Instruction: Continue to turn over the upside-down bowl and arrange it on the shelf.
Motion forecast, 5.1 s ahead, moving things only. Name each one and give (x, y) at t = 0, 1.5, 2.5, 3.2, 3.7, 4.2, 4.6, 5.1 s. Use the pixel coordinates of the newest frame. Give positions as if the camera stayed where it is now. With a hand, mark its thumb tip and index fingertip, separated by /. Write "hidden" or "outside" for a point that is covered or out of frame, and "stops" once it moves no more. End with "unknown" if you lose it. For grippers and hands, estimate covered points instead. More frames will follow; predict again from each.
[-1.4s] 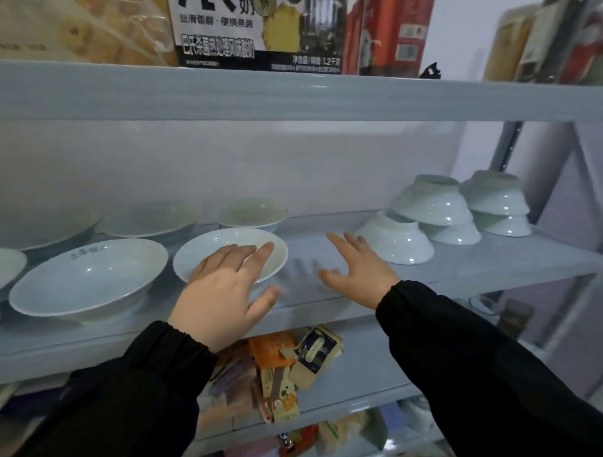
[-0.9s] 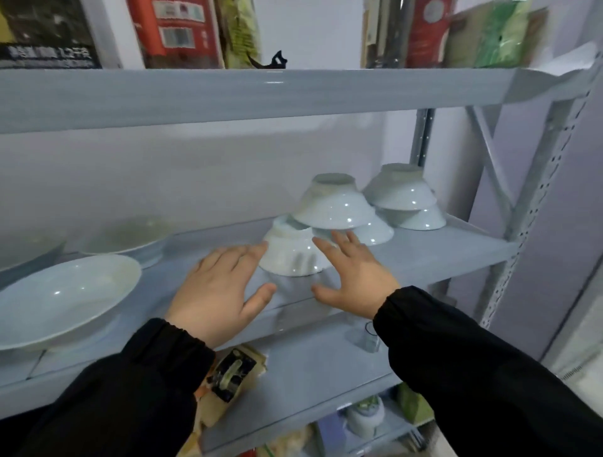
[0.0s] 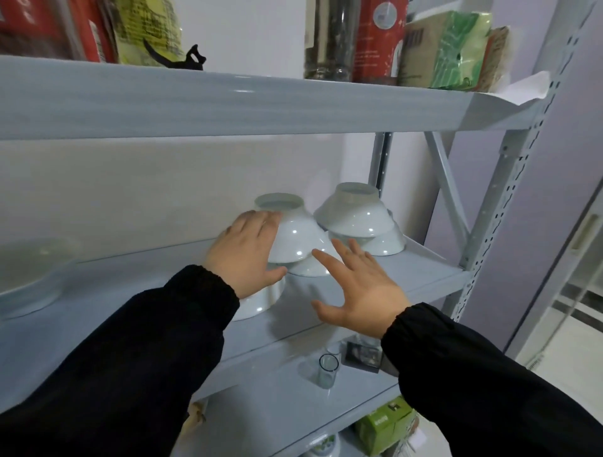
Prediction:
white ceramic bowl with rim lettering: (285, 227) (138, 250) (158, 248) stops
white ceramic bowl: (258, 297) (258, 297) (258, 297) (236, 305) (238, 328) (136, 305) (95, 335) (100, 328)
left hand: (285, 267)/(275, 210) (107, 257)/(114, 252) (153, 262)/(142, 231) (205, 324)/(178, 296) (200, 378)/(159, 350) (39, 419)/outside outside outside
right hand: (314, 302)/(314, 245) (150, 286)/(144, 237) (196, 285)/(197, 236) (242, 326)/(242, 285) (266, 379)/(223, 318) (169, 343)/(145, 278) (155, 331)/(153, 281) (155, 328)/(153, 286)

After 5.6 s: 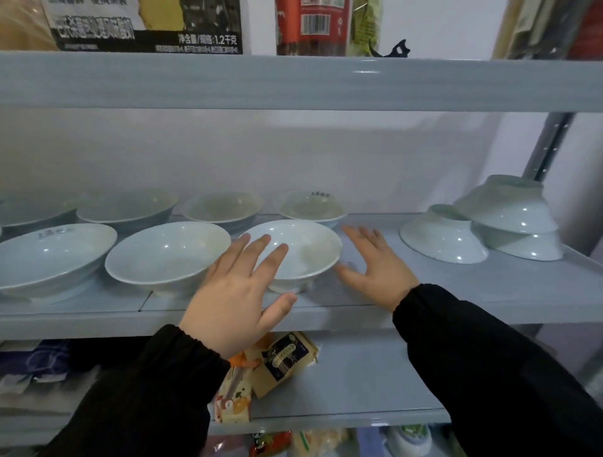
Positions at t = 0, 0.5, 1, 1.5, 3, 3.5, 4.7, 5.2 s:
white ceramic bowl: (507, 204) (507, 204) (507, 204) (498, 205) (409, 201) (393, 217) (406, 211) (406, 211)
white ceramic bowl with rim lettering: (443, 235) (443, 235) (443, 235) (443, 235) (443, 235) (443, 235) (478, 241) (496, 262)
left hand: (291, 290)/(280, 248) (413, 278)/(388, 246) (469, 272)/(441, 245) (474, 268)/(443, 243) (424, 262)/(404, 235) (417, 266)/(396, 241) (505, 265)/(485, 219) (529, 305)/(518, 242)
right hand: (336, 263)/(346, 223) (438, 278)/(434, 240) (514, 266)/(500, 232) (514, 239)/(501, 196) (436, 202)/(434, 197) (425, 221)/(437, 206) (560, 278)/(546, 231) (580, 273)/(553, 227)

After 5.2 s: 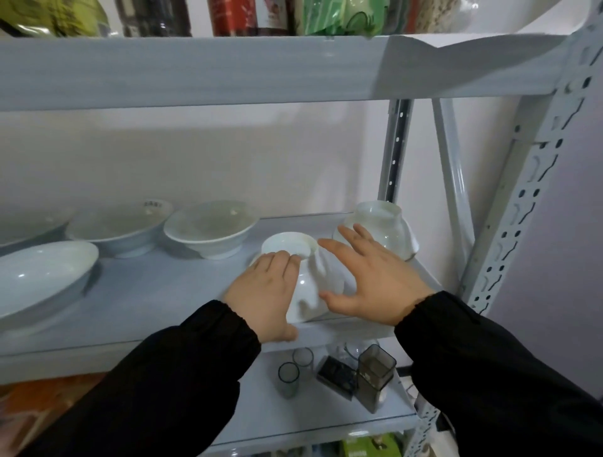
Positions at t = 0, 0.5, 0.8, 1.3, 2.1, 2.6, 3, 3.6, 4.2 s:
white ceramic bowl with rim lettering: (298, 275) (295, 289) (275, 273) (194, 291) (179, 274) (163, 272) stops
white ceramic bowl with rim lettering: (381, 231) (381, 231) (381, 231) (381, 231) (381, 231) (381, 231) (381, 231) (368, 230) (311, 271)
left hand: (301, 329)/(299, 254) (293, 338)/(292, 273) (282, 316)/(262, 247) (138, 303)/(163, 298) (124, 293)/(130, 288) (150, 306)/(173, 247) (238, 290)/(248, 238) (298, 287)/(287, 247) (276, 286)/(266, 246)
right hand: (322, 293)/(321, 236) (325, 294)/(323, 236) (309, 262)/(311, 201) (217, 256)/(227, 193) (174, 308)/(190, 243) (204, 315)/(220, 251) (286, 292)/(300, 236) (348, 263)/(361, 217) (292, 319)/(297, 253)

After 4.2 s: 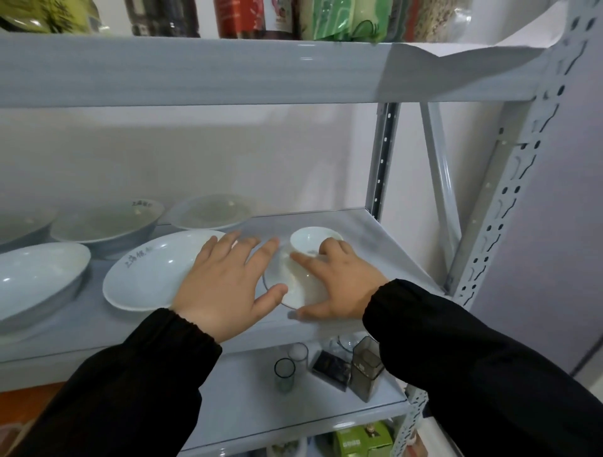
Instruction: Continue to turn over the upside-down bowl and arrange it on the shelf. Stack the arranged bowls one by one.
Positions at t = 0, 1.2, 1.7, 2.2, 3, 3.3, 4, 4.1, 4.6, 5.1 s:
white ceramic bowl with rim lettering: (309, 267) (299, 286) (318, 221) (313, 243) (298, 259) (298, 259) hidden hidden hidden hidden
left hand: (281, 281)/(267, 243) (257, 294)/(248, 255) (236, 288)/(221, 251) (241, 289)/(224, 253) (155, 290)/(122, 223) (22, 364)/outside unknown
right hand: (294, 313)/(296, 249) (313, 338)/(285, 276) (352, 222)/(358, 197) (348, 251)/(349, 231) (239, 293)/(238, 220) (143, 329)/(139, 240) unknown

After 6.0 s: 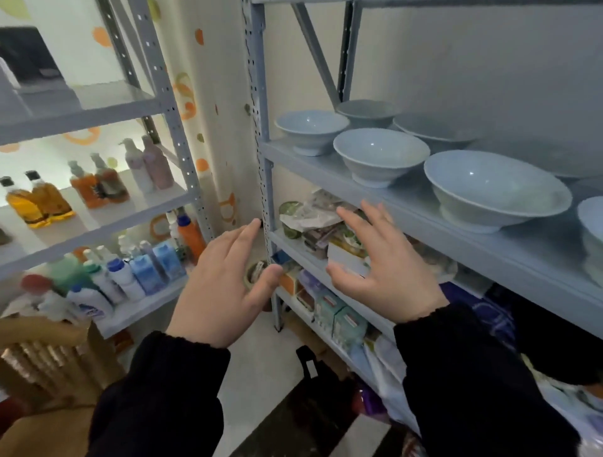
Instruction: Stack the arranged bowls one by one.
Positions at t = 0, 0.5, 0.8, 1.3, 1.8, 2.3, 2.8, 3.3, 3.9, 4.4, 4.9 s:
white ceramic bowl: (367, 113) (367, 113) (367, 113) (367, 113) (367, 113) (367, 113) (364, 114) (364, 79) (318, 115) (316, 122) (322, 112)
left hand: (278, 262)/(256, 215) (299, 179)/(284, 151) (307, 160)/(296, 135) (295, 131)/(300, 106) (295, 145)/(304, 122) (295, 132)/(304, 114) (289, 123)/(297, 101) (276, 121)/(283, 99) (257, 122)/(266, 101) (252, 130)/(264, 109) (289, 136)/(300, 110)
right hand: (331, 265)/(340, 205) (332, 193)/(345, 148) (331, 170)/(341, 130) (309, 140)/(331, 108) (303, 143)/(327, 114) (330, 103)/(343, 79) (364, 126)/(364, 126) (360, 83)/(363, 91) (313, 121)/(313, 124) (305, 128)/(307, 122) (301, 121)/(328, 88)

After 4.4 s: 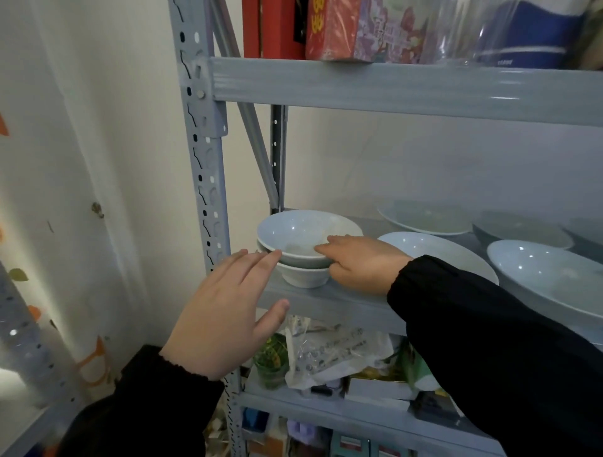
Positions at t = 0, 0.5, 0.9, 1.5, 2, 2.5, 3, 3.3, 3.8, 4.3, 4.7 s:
white ceramic bowl: (308, 237) (312, 223) stops
white ceramic bowl: (441, 256) (441, 256) (441, 256) (441, 256) (441, 256) (454, 268) (491, 207) (478, 177) (433, 206) (440, 213) (455, 214)
left hand: (285, 299)/(276, 252) (323, 281)/(315, 237) (326, 272)/(318, 234) (366, 272)/(357, 218) (419, 321)/(434, 288) (412, 303)/(429, 297) (464, 243)/(474, 235) (457, 211)/(465, 203) (429, 223)/(436, 218) (453, 229)/(428, 237) (501, 245)/(476, 212)
right hand: (335, 262)/(318, 246) (362, 263)/(372, 208) (401, 275)/(409, 221) (444, 284)/(446, 231) (533, 303)/(519, 253) (574, 309)/(546, 254) outside/(561, 252) (586, 290)/(556, 238) (573, 272)/(553, 225) (560, 275)/(539, 229) (579, 284)/(549, 235)

